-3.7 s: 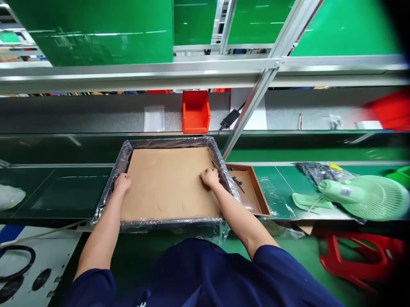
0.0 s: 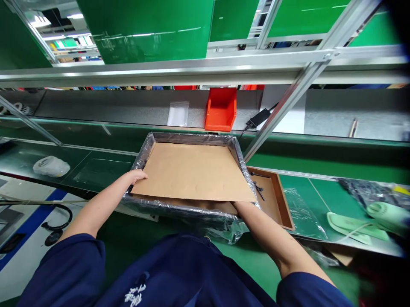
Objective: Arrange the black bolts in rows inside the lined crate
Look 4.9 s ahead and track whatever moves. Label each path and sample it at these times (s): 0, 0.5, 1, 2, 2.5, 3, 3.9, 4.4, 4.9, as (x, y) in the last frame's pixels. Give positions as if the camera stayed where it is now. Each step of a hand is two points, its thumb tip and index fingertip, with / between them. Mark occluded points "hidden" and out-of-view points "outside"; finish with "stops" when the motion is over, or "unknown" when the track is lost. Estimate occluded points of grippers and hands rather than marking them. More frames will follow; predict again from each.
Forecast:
brown cardboard sheet: (192, 171) (187, 172) (183, 174) (187, 175) (189, 177) (181, 173) stops
small bunch of black bolts: (258, 189) (258, 189) (258, 189) (258, 189) (258, 189) (258, 189) (258, 189) (258, 189) (257, 181)

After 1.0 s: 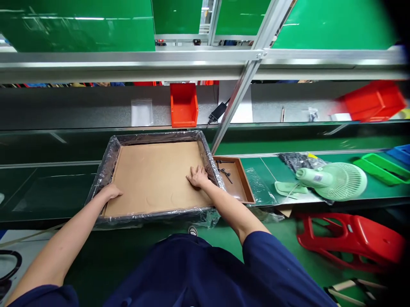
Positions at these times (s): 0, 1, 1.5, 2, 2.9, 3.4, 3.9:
right hand: (187, 175)/(193, 168) (184, 174)/(189, 166) (184, 175)/(188, 168) (191, 184)/(191, 178) unknown

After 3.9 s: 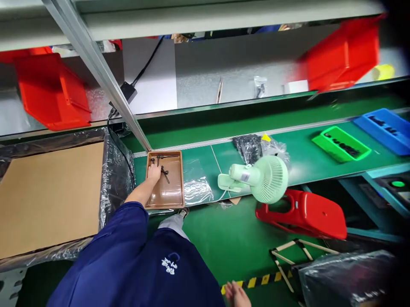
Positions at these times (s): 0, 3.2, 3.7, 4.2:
left hand: (158, 169)/(160, 168) (168, 158)/(171, 161) (170, 161)/(173, 166) (151, 179)/(153, 179)
right hand: (229, 273)/(229, 278) (234, 248)/(236, 255) unknown

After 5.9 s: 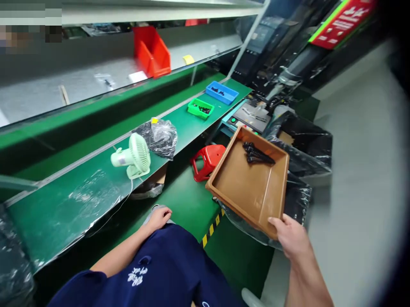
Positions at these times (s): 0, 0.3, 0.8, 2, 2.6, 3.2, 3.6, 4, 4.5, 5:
brown plastic tray: (251, 180) (253, 177) (254, 152) (245, 116) (244, 93) (238, 91) (235, 91) (235, 91) (237, 90) (228, 96)
small bunch of black bolts: (256, 154) (266, 157) (271, 134) (251, 97) (249, 79) (240, 78) (234, 78) (233, 80) (232, 83) (221, 90)
blue plastic tray: (222, 92) (222, 92) (222, 92) (223, 91) (214, 96) (215, 94) stops
large bunch of long black bolts: (218, 90) (218, 90) (218, 90) (218, 90) (209, 98) stops
left hand: (170, 213)/(172, 215) (187, 190)/(188, 192) (212, 140)/(212, 143) (222, 99)/(221, 100) (214, 106)/(211, 108) (214, 105)/(213, 108) stops
right hand: (269, 216)/(268, 220) (266, 204)/(268, 210) (262, 170)/(260, 175) (257, 119)/(255, 125) (258, 100)/(259, 102) (253, 97)/(254, 98) (249, 94)/(250, 95) (248, 93)/(250, 95) (250, 90)/(251, 91) (240, 92)/(242, 92)

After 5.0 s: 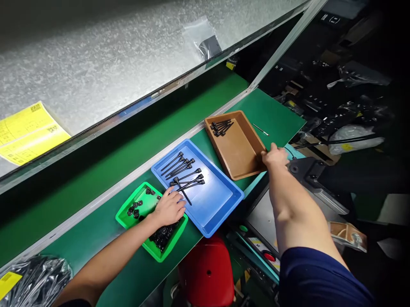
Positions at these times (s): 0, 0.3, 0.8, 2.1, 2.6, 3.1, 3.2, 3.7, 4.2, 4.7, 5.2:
left hand: (185, 208)/(186, 205) (185, 207)/(185, 205) (184, 206)/(184, 205) (179, 173)/(181, 174) (174, 172)/(179, 171) (184, 175)/(181, 170) (183, 171)/(182, 167) (177, 164)/(176, 153) (173, 170)/(177, 166) outside outside
right hand: (264, 148)/(269, 147) (197, 180)/(195, 181) (183, 200)/(183, 199) (188, 174)/(189, 178) (187, 180)/(189, 178) (182, 182)/(186, 183) (183, 183)/(187, 184) (189, 184)/(193, 184) (194, 187)/(196, 182) (182, 293)/(187, 272) outside

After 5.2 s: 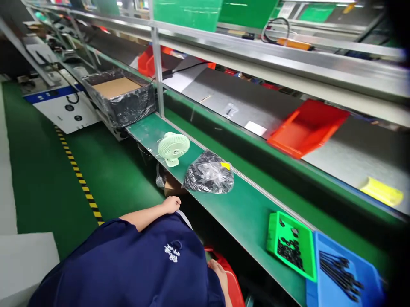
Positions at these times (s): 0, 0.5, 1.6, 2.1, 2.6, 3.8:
left hand: (178, 206)/(181, 206) (144, 188)/(147, 188) (133, 146)/(132, 147) (135, 135)/(135, 136) (132, 131)/(131, 132) unknown
right hand: (210, 256)/(210, 259) (170, 207)/(171, 210) (151, 160)/(151, 161) unknown

